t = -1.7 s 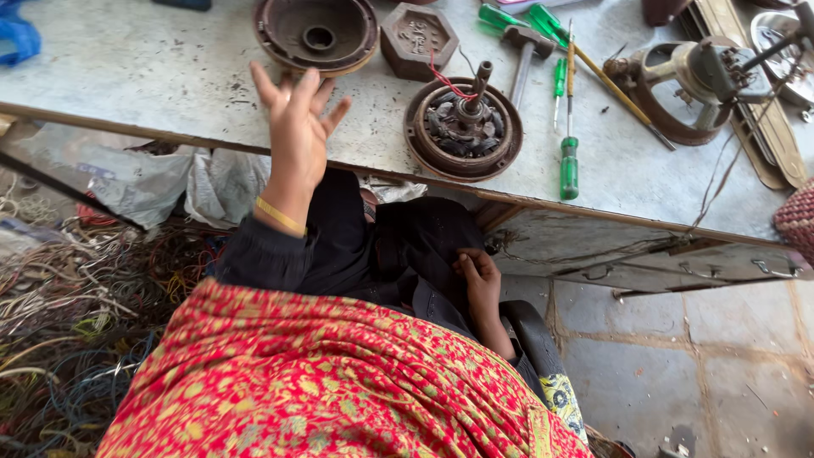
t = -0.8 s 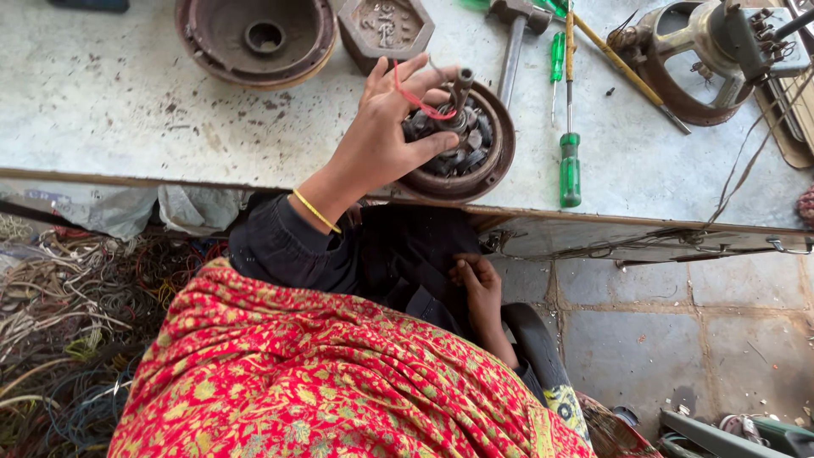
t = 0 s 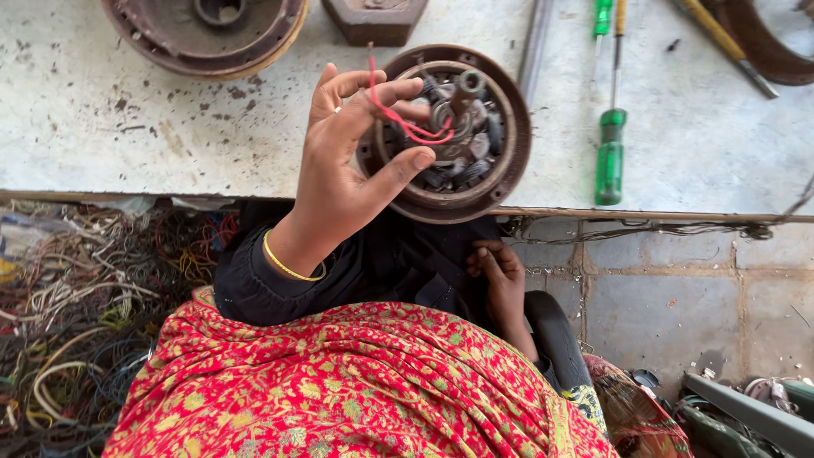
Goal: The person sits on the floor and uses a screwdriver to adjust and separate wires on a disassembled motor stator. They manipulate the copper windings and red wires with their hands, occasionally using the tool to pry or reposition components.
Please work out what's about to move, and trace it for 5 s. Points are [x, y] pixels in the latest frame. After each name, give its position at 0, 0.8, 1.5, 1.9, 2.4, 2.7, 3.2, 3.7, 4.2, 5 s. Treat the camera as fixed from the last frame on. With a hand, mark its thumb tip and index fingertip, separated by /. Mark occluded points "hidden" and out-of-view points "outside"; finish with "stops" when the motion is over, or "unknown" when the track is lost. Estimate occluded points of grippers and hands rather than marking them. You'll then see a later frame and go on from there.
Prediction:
round motor stator assembly with shaft and red wires: [445, 132] [440, 138] [440, 143] [440, 142] [441, 140] [441, 140] [440, 144] [445, 153] [445, 157] [450, 150]
left hand: [429, 154]/[413, 91] [372, 149]/[364, 61] [352, 145]/[327, 64] [374, 147]/[350, 72] [371, 140]/[347, 69] [368, 139]/[342, 63] [383, 151]/[362, 83] [403, 155]/[378, 85] [432, 212]/[396, 85] [437, 240]/[417, 99]
right hand: [484, 251]/[477, 247] [491, 251]/[483, 245] [491, 251]/[484, 247] [492, 252]/[485, 248] [492, 253]/[486, 248] [493, 253]/[486, 249] [492, 255]/[486, 250] [494, 250]/[487, 245] [517, 250]/[521, 236] [493, 180]/[481, 156]

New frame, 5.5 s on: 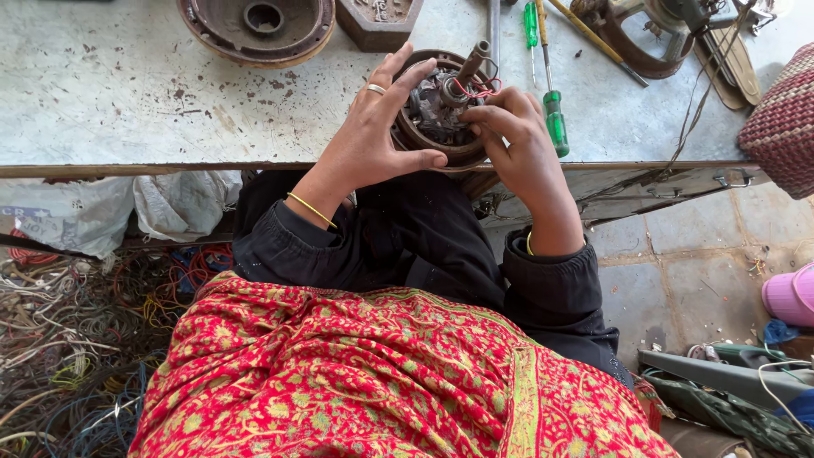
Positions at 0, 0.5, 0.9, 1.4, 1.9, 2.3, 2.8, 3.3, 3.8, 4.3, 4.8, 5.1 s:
left hand: [446, 171]/[433, 69] [444, 161]/[430, 70] [443, 155]/[431, 72] [441, 149]/[427, 70] [432, 129]/[421, 69] [431, 126]/[420, 74] [431, 136]/[421, 82] [421, 140]/[416, 128] [443, 171]/[431, 138] [439, 175]/[427, 148] [440, 170]/[421, 141] [450, 173]/[419, 141]
right hand: [478, 130]/[467, 116] [465, 140]/[466, 114] [468, 135]/[474, 108] [484, 155]/[494, 124] [468, 166]/[487, 124] [449, 171]/[469, 136] [445, 174]/[456, 143] [461, 184]/[467, 159] stops

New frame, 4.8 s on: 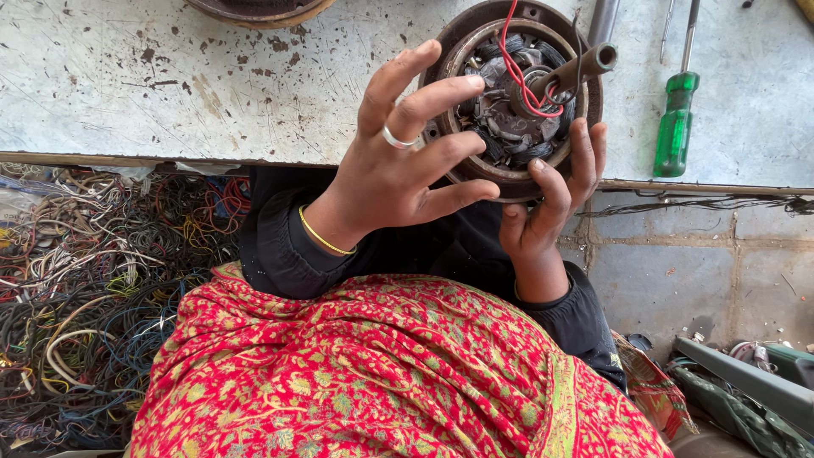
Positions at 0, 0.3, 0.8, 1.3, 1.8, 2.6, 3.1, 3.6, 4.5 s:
round motor stator assembly with shaft and red wires: [514, 98] [514, 96] [522, 91] [528, 106] [517, 121] [520, 126] [521, 119] [527, 116] [515, 116]
long green-handled screwdriver with yellow-wrapped shaft: [682, 83] [682, 83] [682, 83] [682, 83] [682, 83] [725, 291] [626, 310] [649, 327] [658, 349]
left hand: [490, 194]/[472, 145] [503, 199]/[471, 139] [506, 198]/[462, 138] [498, 171]/[484, 70] [477, 144]/[466, 56] [502, 125]/[503, 32] [555, 116]/[556, 56] [548, 121]/[562, 63] [549, 114]/[553, 63]
right hand: [516, 205]/[536, 162] [513, 203]/[535, 162] [514, 200]/[537, 158] [526, 209]/[553, 151] [676, 101]/[742, 59] [689, 344]/[723, 294] [636, 370]/[650, 321] [666, 401]/[681, 339] [671, 405]/[693, 345]

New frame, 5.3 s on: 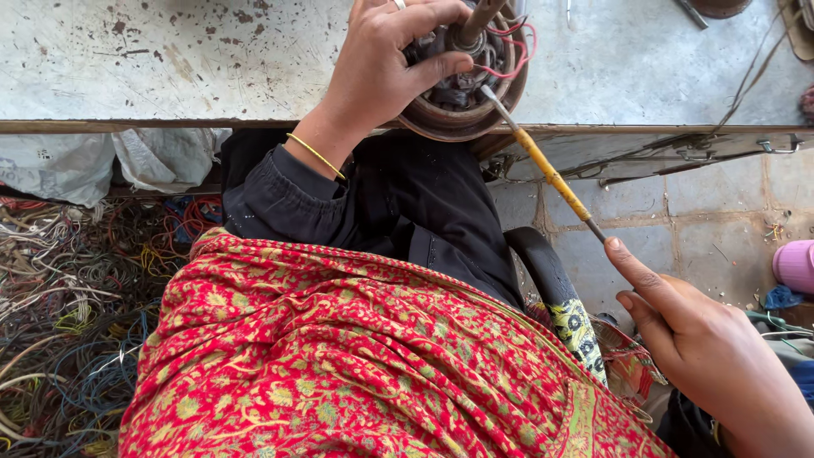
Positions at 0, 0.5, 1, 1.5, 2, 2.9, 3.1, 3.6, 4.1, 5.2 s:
round motor stator assembly with shaft and red wires: [455, 65] [455, 66] [458, 64] [456, 68] [455, 65] [453, 68] [447, 73] [452, 65] [448, 64] [438, 74]
long green-handled screwdriver with yellow-wrapped shaft: [586, 218] [601, 237] [583, 213] [593, 225] [587, 199] [608, 225] [573, 208] [558, 200] [614, 157] [577, 209]
left hand: [470, 65]/[464, 18] [470, 71]/[465, 22] [473, 60]/[461, 18] [467, 64]/[467, 22] [466, 65]/[469, 15] [447, 70]/[451, 25] [444, 76]/[444, 34] [451, 70]/[450, 35] [445, 61]/[442, 19] [448, 98]/[448, 25]
right hand: [623, 306]/[621, 244] [643, 324]/[635, 259] [622, 298]/[618, 235] [631, 310]/[628, 246] [626, 285]/[624, 227] [629, 308]/[634, 253] [578, 286]/[590, 239] [559, 273]/[569, 228] [644, 265]/[626, 234] [640, 250]/[633, 237]

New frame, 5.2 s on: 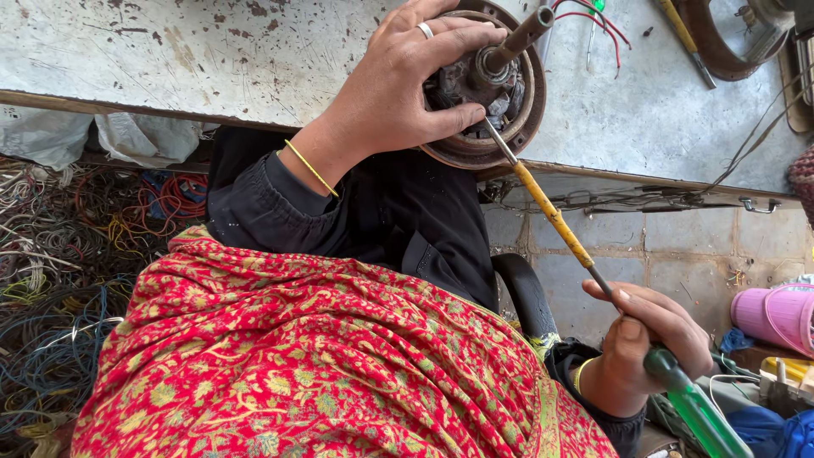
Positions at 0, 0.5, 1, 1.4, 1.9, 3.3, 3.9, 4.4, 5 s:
round motor stator assembly with shaft and red wires: [471, 87] [479, 93] [484, 79] [482, 81] [482, 81] [480, 87] [479, 89] [484, 70] [492, 77]
long green-handled screwdriver with yellow-wrapped shaft: [590, 266] [584, 294] [581, 287] [576, 281] [579, 274] [580, 284] [586, 289] [634, 270] [565, 257]
left hand: [476, 114]/[494, 37] [477, 120]/[499, 47] [481, 113]/[503, 30] [480, 115]/[503, 37] [480, 115]/[503, 37] [479, 80]/[491, 39] [458, 85]/[483, 45] [470, 109]/[469, 96] [471, 114]/[475, 104]
right hand: [637, 313]/[632, 296] [624, 333]/[620, 326] [614, 330]/[619, 318] [608, 325]/[604, 305] [612, 316]/[606, 299] [615, 344]/[611, 312] [630, 333]/[622, 318] [649, 308]/[644, 299] [558, 286]/[573, 280]

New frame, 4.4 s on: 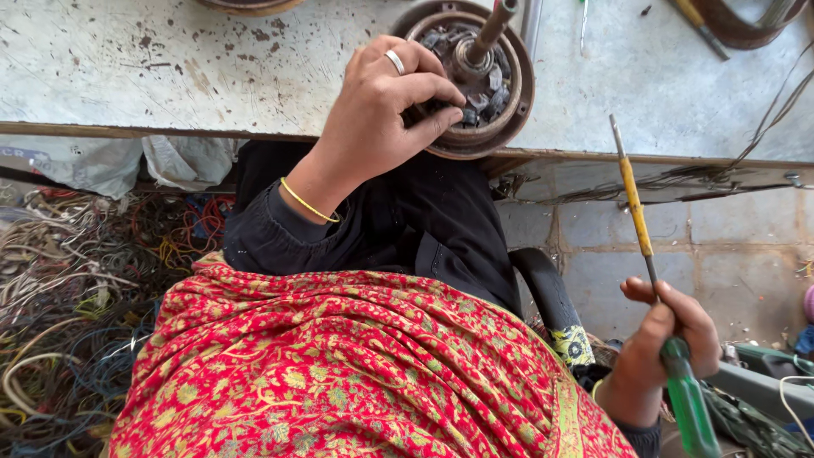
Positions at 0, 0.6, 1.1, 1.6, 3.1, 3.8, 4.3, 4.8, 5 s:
round motor stator assembly with shaft and red wires: [460, 79] [471, 85] [473, 85] [472, 89] [471, 75] [479, 73] [473, 77] stops
long green-handled screwdriver with yellow-wrapped shaft: [649, 258] [577, 250] [569, 251] [573, 249] [563, 234] stops
left hand: [453, 115]/[450, 104] [456, 120]/[458, 111] [466, 137]/[466, 122] [466, 134]/[468, 120] [473, 119]/[469, 101] [428, 75]/[435, 52] [439, 104]/[447, 85] [440, 104]/[441, 74] [444, 102]/[449, 67]
right hand: [668, 296]/[662, 287] [572, 280]/[586, 273] [558, 285]/[575, 270] [558, 281]/[577, 265] [544, 269]/[557, 256] stops

